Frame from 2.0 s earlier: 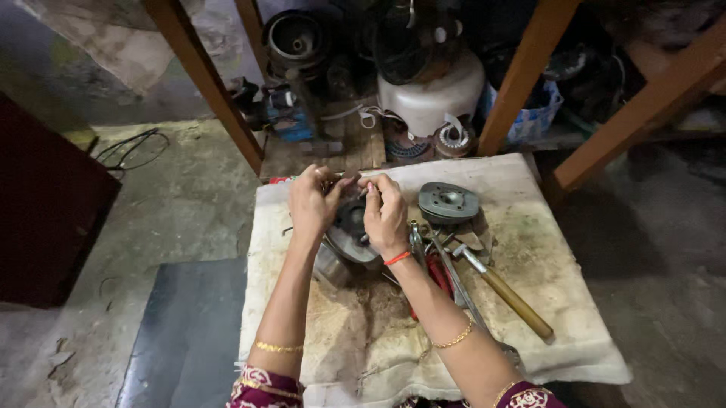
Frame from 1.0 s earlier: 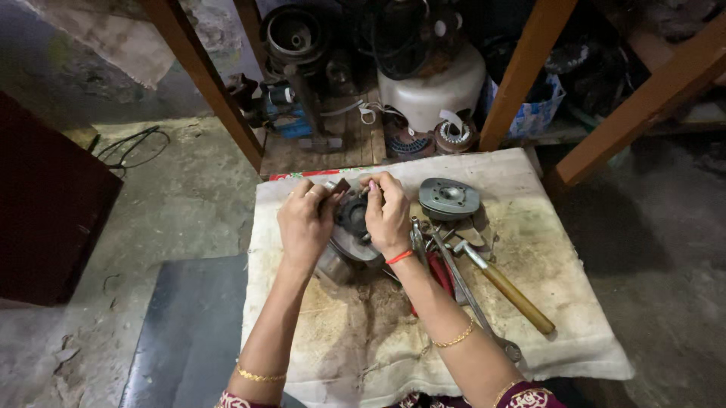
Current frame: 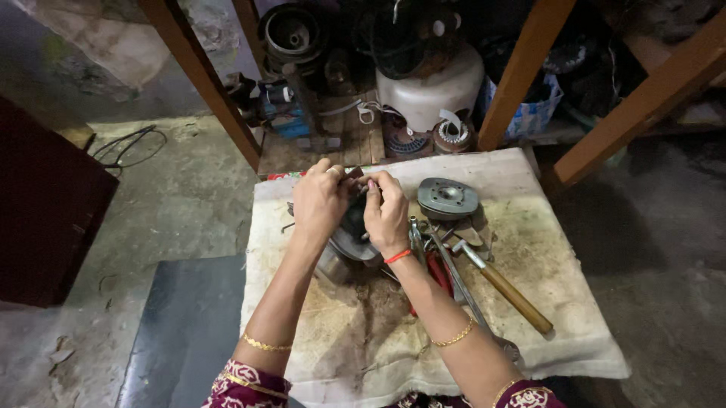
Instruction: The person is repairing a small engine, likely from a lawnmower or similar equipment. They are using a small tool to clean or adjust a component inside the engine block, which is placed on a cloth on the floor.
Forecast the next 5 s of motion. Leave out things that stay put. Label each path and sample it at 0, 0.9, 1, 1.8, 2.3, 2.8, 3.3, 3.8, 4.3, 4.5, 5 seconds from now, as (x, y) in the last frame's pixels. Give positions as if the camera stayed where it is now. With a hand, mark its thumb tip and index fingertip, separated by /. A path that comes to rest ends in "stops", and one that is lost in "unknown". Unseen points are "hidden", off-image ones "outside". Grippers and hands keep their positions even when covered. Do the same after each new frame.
small brown piece of sandpaper: (353, 175) (335, 187) (326, 193) (324, 193) (327, 196) (339, 186) (353, 174) (349, 174) (343, 177) (350, 172) (340, 174)
left hand: (345, 181)/(340, 180) (330, 196)/(322, 197) (322, 202)/(314, 205) (323, 198)/(319, 202) (325, 204)/(321, 208) (337, 193)/(331, 196) (359, 171)/(347, 168) (348, 173)/(337, 172) (343, 180)/(332, 176) (351, 170)/(344, 166) (341, 171)/(327, 175)

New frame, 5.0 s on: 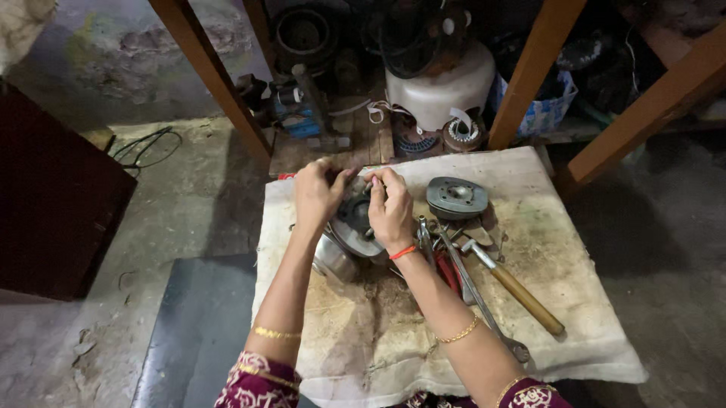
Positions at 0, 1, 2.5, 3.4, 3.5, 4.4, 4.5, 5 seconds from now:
small brown piece of sandpaper: (349, 173) (352, 174) (362, 165) (356, 174) (342, 187) (332, 188) (334, 178) (338, 188)
left hand: (350, 171)/(337, 174) (343, 185)/(339, 181) (352, 171)/(348, 167) (346, 181)/(341, 178) (334, 195)/(329, 196) (330, 198)/(324, 203) (330, 185)/(324, 192) (332, 197)/(325, 200)

